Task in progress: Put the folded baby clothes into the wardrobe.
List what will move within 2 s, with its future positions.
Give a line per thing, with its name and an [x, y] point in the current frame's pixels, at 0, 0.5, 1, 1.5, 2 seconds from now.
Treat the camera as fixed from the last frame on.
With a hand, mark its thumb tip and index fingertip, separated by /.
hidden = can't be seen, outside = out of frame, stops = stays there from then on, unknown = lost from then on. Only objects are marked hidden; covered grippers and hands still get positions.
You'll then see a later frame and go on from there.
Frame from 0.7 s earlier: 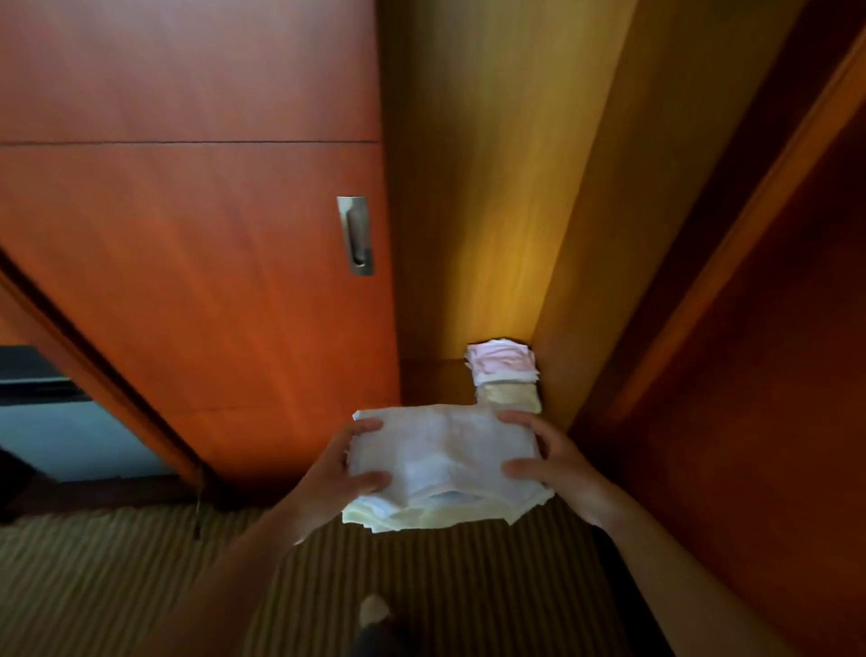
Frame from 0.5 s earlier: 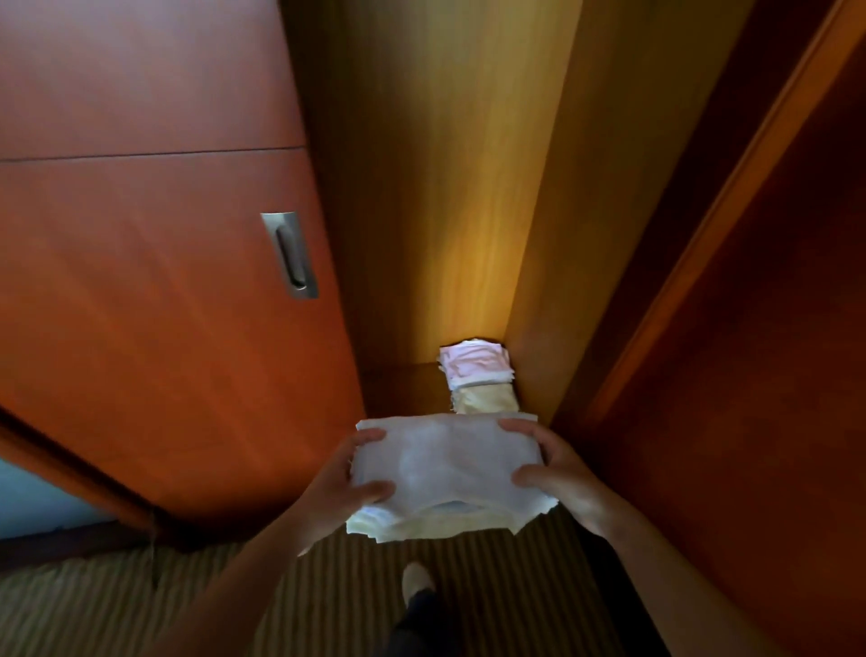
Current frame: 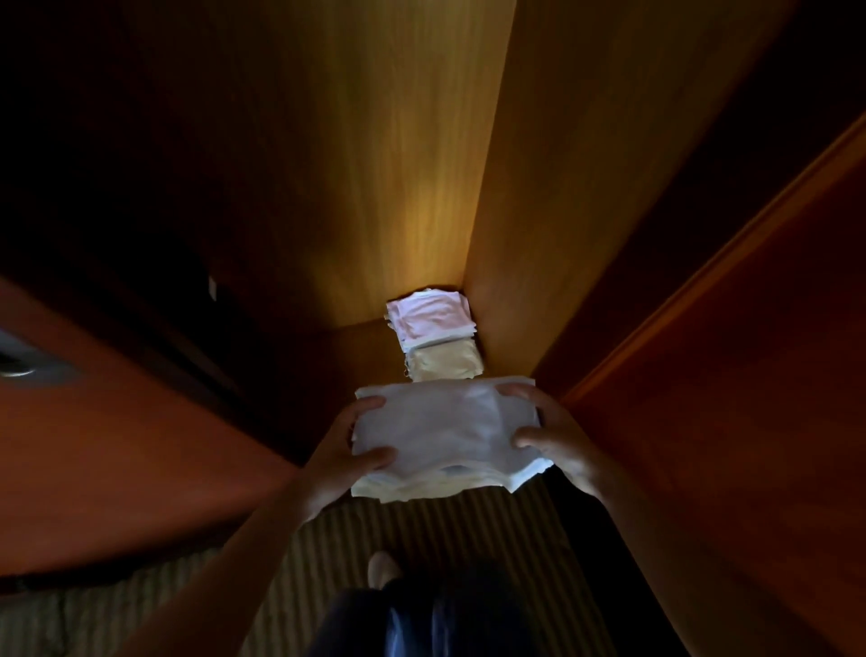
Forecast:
stack of folded white baby clothes: [448, 436] [457, 419] [457, 412] [456, 407] [455, 402]
left hand: [402, 455]/[390, 405] [432, 431]/[424, 407] [438, 421]/[429, 402] [435, 414]/[429, 395] [436, 410]/[428, 392]
right hand: [515, 445]/[496, 397] [490, 418]/[480, 395] [480, 405]/[473, 389] [484, 404]/[475, 387] [477, 398]/[473, 381]

